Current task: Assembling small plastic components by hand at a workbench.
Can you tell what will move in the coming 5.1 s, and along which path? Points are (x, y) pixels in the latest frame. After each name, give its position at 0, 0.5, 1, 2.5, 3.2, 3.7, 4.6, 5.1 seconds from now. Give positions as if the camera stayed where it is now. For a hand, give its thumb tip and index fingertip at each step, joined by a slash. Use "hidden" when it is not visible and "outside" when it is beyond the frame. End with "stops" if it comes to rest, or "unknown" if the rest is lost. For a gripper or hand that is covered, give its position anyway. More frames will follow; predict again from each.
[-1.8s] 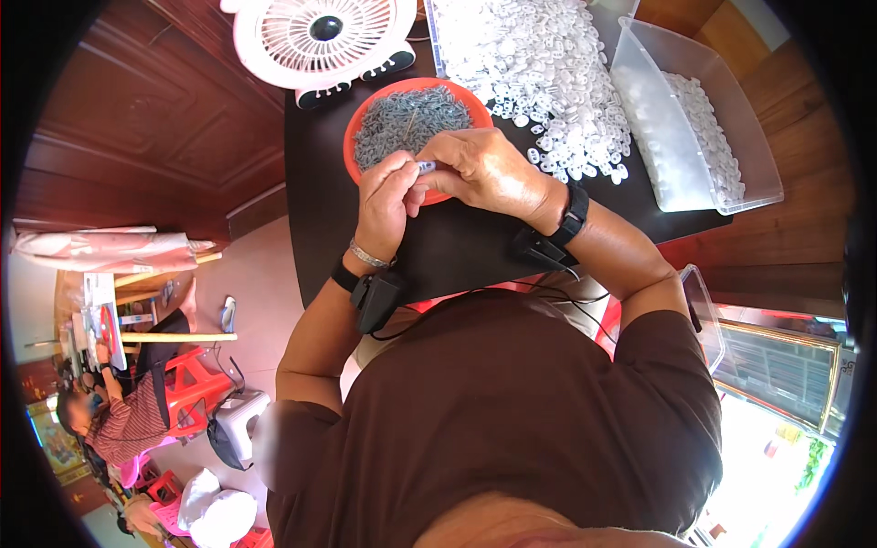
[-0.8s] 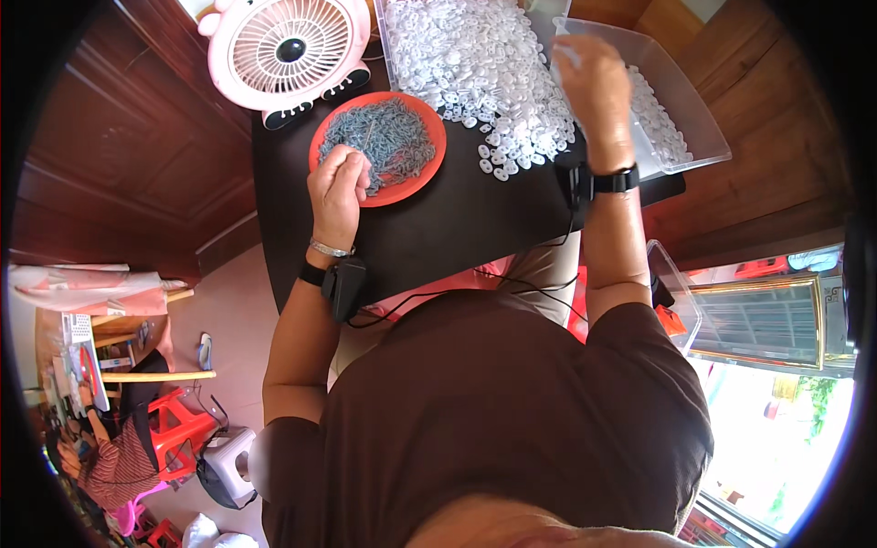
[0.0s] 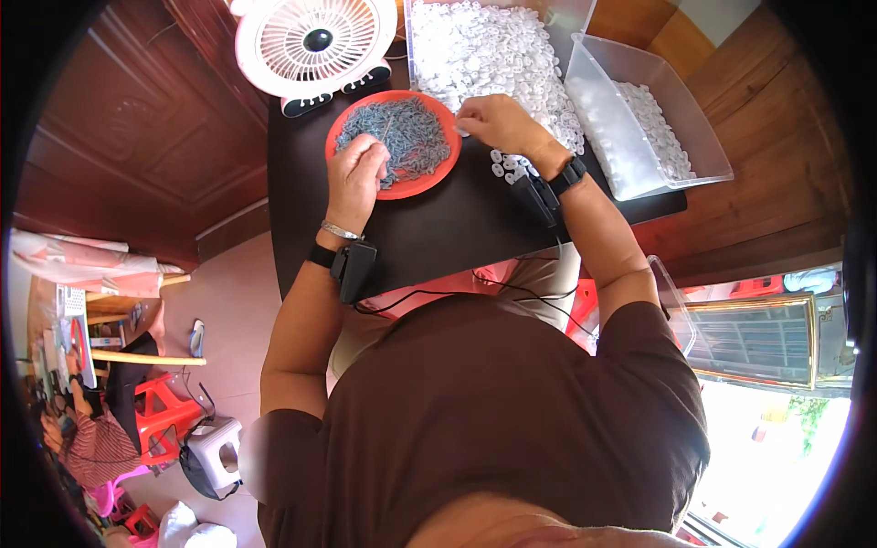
small white oval plastic piece: (463, 132) (389, 148) (372, 145) (382, 149) (391, 156) (393, 161) (379, 146) (381, 148)
left hand: (381, 146)/(386, 161) (396, 154)/(395, 164) (370, 147)/(372, 164) (378, 151)/(382, 165) (387, 157)/(387, 173) (389, 162)/(390, 177) (376, 148)/(381, 164) (375, 149)/(381, 166)
right hand: (463, 123)/(464, 123) (395, 149)/(397, 145) (401, 164)/(400, 157) (397, 132)/(399, 145) (392, 143)/(400, 154) (390, 149)/(405, 153) (499, 114)/(502, 113) (491, 114)/(495, 112)

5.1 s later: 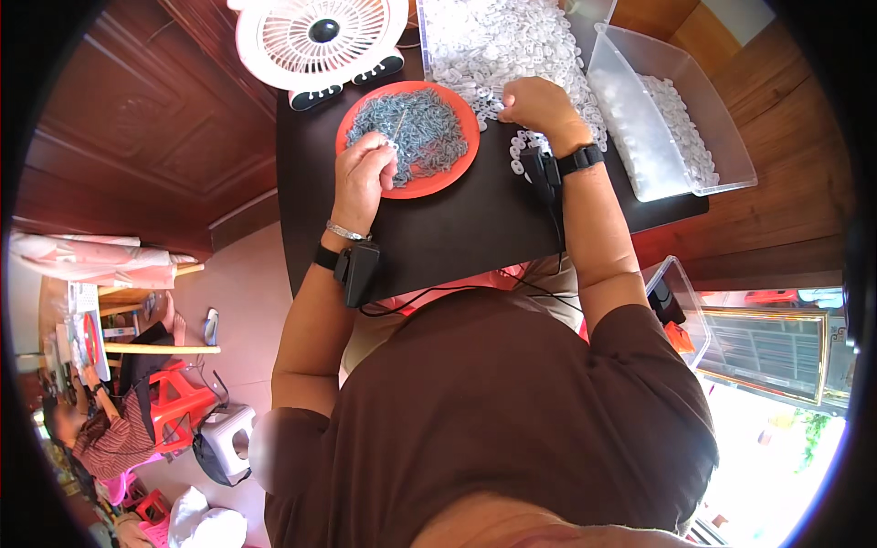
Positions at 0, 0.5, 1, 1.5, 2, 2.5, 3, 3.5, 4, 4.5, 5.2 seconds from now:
small white oval plastic piece: hidden hidden hidden (441, 101) (403, 136) (406, 128) (408, 143) (395, 136) (405, 128) (404, 133) (400, 141)
right hand: (508, 106)/(512, 103) (519, 96)/(512, 95) (500, 99)/(498, 98) (447, 101)/(437, 89) (414, 133)/(403, 126) (419, 125)/(409, 120) (417, 138)/(404, 133) (409, 145)/(393, 135) (417, 132)/(404, 124) (419, 136)/(404, 127) (408, 159)/(399, 143)

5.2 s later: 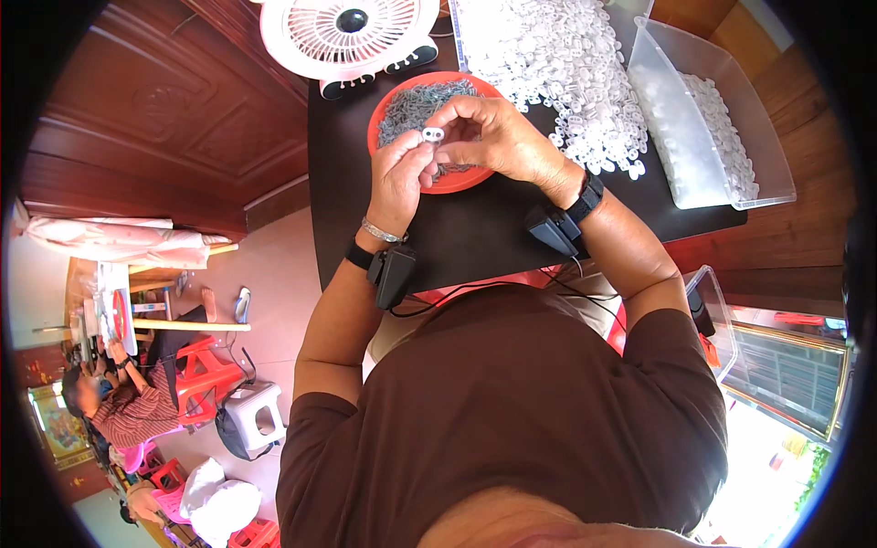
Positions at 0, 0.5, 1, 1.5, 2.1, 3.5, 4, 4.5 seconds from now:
right hand: (441, 153)/(432, 137) (438, 158)/(431, 137) (437, 159)/(431, 139) (433, 160)/(427, 145) (437, 161)/(433, 135) (627, 26)/(648, 21) (534, 106)/(532, 99) (532, 91)/(530, 89)

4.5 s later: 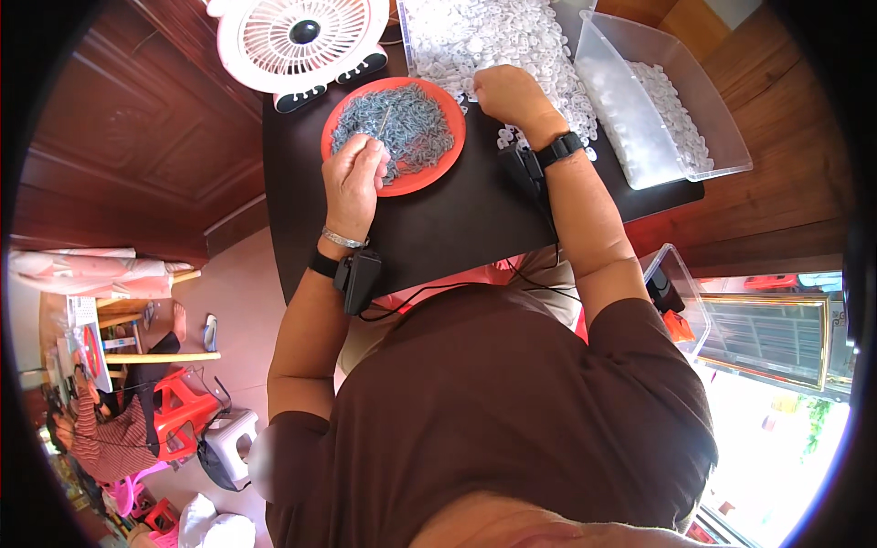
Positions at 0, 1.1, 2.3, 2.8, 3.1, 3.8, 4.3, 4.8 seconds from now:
small white oval plastic piece: hidden (381, 143) (375, 140) (394, 149) (395, 150) (397, 151) (396, 154) (391, 147)
left hand: (375, 141)/(384, 160) (374, 139)/(379, 154) (374, 141)/(382, 154) (392, 153)/(393, 160) (393, 155)/(394, 161) (393, 153)/(394, 160) (394, 153)/(393, 168) (385, 147)/(389, 159)
right hand: (480, 91)/(478, 90) (397, 146)/(387, 131) (400, 133)/(395, 131) (409, 136)/(409, 136) (407, 140)/(407, 140) (409, 142)/(409, 140) (406, 147)/(412, 146) (466, 71)/(470, 70)

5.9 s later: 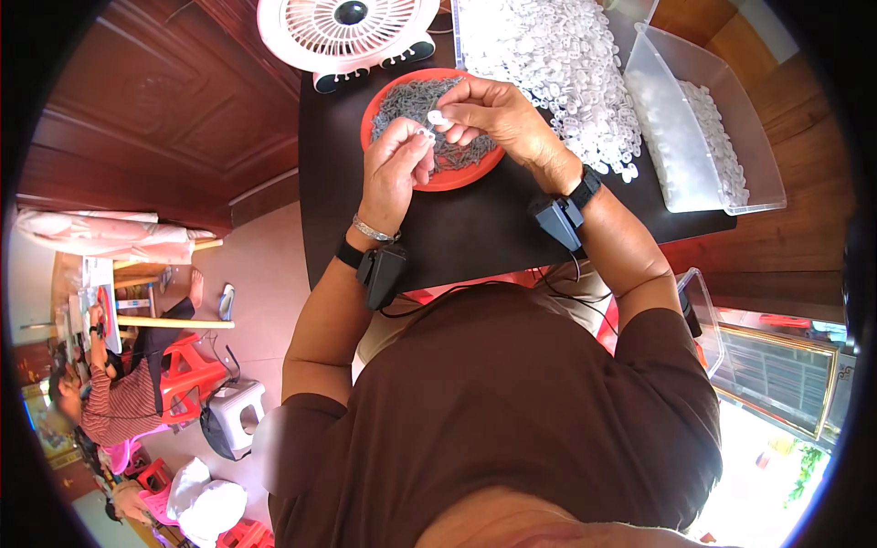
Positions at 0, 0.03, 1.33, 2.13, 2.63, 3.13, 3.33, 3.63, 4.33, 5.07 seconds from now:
small white oval plastic piece: (438, 119) (437, 121) (435, 119) (428, 131) (432, 138) (428, 139) (431, 142) (424, 137) hidden hidden
right hand: (450, 106)/(442, 105) (448, 109)/(439, 108) (446, 119)/(430, 110) (441, 132)/(424, 123) (425, 162)/(418, 128) (428, 156)/(421, 134) (430, 157)/(425, 140) (429, 146)/(424, 126) (529, 89)/(527, 83) (527, 91)/(522, 90)

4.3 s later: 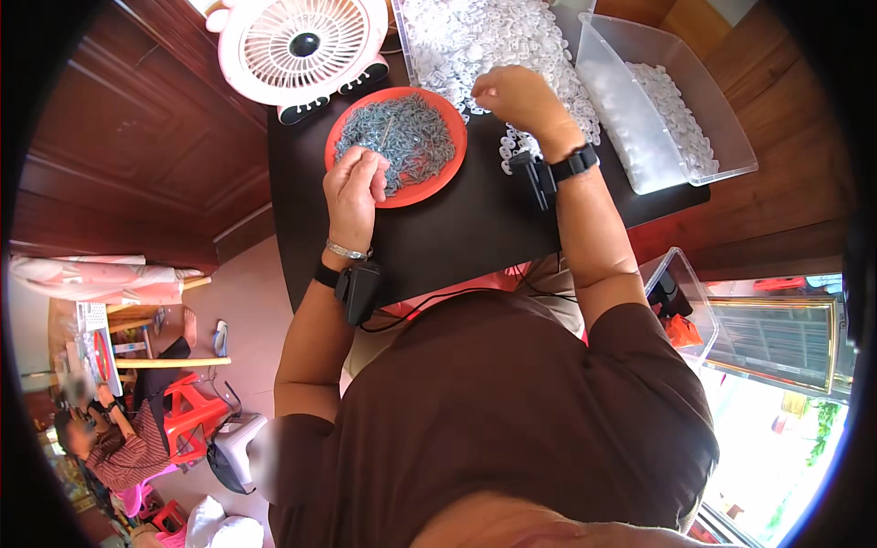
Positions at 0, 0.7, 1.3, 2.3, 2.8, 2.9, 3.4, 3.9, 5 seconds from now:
left hand: (372, 153)/(386, 167) (379, 153)/(390, 168) (392, 157)/(401, 163) (386, 158)/(393, 175) (382, 158)/(390, 174) (383, 158)/(390, 174) (396, 165)/(400, 169) (375, 156)/(390, 165) (387, 167)/(388, 179)
right hand: (482, 95)/(480, 90) (483, 97)/(478, 97) (422, 135)/(416, 129) (411, 151)/(407, 144) (406, 139)/(399, 140) (403, 138)/(400, 142) (392, 147)/(408, 158) (393, 154)/(401, 162) (404, 152)/(403, 152)

